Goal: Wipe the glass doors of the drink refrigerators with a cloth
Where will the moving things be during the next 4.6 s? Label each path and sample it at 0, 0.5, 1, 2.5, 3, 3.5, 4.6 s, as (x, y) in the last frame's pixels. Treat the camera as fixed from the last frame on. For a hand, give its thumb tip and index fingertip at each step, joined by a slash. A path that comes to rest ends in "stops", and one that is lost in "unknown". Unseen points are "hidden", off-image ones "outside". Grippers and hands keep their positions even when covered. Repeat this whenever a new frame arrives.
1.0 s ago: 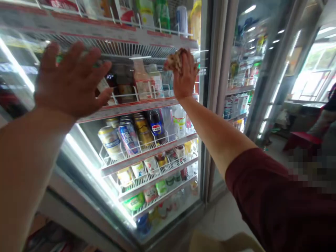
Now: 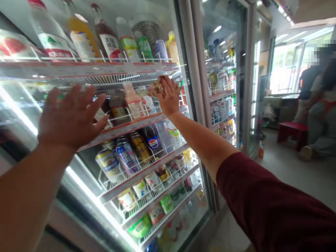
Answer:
beige patterned cloth: (162, 89) (143, 90) (131, 103) (150, 89) (148, 92) (134, 102) (135, 103)
left hand: (108, 118)/(106, 95) (108, 118)/(108, 95) (103, 120)/(100, 95) (101, 117)/(102, 96) (100, 118)/(101, 96) (102, 117)/(101, 96) (104, 116)/(102, 97)
right hand: (161, 93)/(160, 80) (146, 96)/(141, 80) (132, 105)/(122, 93) (148, 95)/(145, 82) (144, 99)/(139, 86) (133, 109)/(125, 96) (136, 107)/(130, 95)

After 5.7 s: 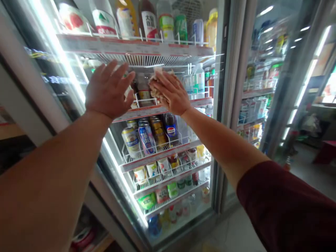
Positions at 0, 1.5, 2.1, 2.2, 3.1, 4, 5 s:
beige patterned cloth: (159, 86) (184, 76) (175, 73) (180, 67) (185, 71) (195, 79) (199, 89)
right hand: (161, 93)/(153, 81) (183, 83)/(178, 68) (173, 78)/(169, 64) (177, 72)/(174, 59) (181, 78)/(178, 65) (193, 87)/(189, 74) (196, 92)/(195, 80)

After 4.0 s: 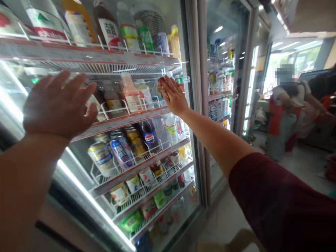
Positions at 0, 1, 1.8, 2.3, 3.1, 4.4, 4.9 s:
beige patterned cloth: (166, 87) (171, 97) (161, 99) (157, 105) (146, 108) (175, 99) (178, 99)
right hand: (165, 95)/(160, 83) (169, 100)/(167, 88) (160, 101)/(155, 88) (157, 109)/(149, 98) (147, 111)/(138, 99) (171, 103)/(173, 93) (175, 101)/(176, 89)

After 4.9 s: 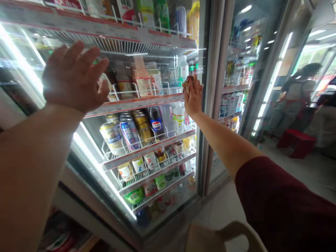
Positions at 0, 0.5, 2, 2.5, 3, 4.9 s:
beige patterned cloth: (190, 86) (156, 83) (99, 103) (77, 85) (74, 104) (107, 133)
left hand: (107, 85)/(108, 62) (106, 85)/(112, 61) (127, 98)/(135, 98) (111, 93)/(114, 73) (104, 111)/(114, 97) (128, 136)/(141, 125)
right hand: (186, 88)/(189, 76) (155, 92)/(148, 76) (170, 92)/(174, 79) (171, 93)/(173, 80) stops

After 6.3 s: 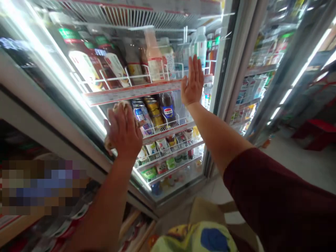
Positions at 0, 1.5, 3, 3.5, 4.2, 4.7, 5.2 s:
beige patterned cloth: (119, 125) (112, 148) (105, 83) (106, 78) (124, 112) (121, 99) (121, 97)
left hand: (139, 127)/(132, 109) (125, 140)/(122, 126) (130, 89)/(132, 70) (131, 87)/(133, 69) (145, 113)/(156, 105) (146, 101)/(157, 93) (147, 100)/(159, 92)

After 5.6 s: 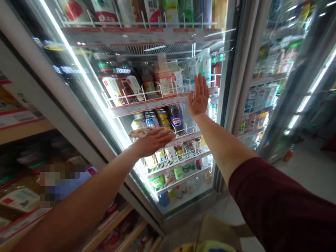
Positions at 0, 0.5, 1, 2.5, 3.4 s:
beige patterned cloth: (145, 134) (134, 126) (118, 89) (111, 96) (106, 123)
left hand: (163, 137)/(174, 132) (152, 129)/(165, 123) (139, 97)/(146, 83) (136, 102)/(138, 83) (130, 119)/(129, 101)

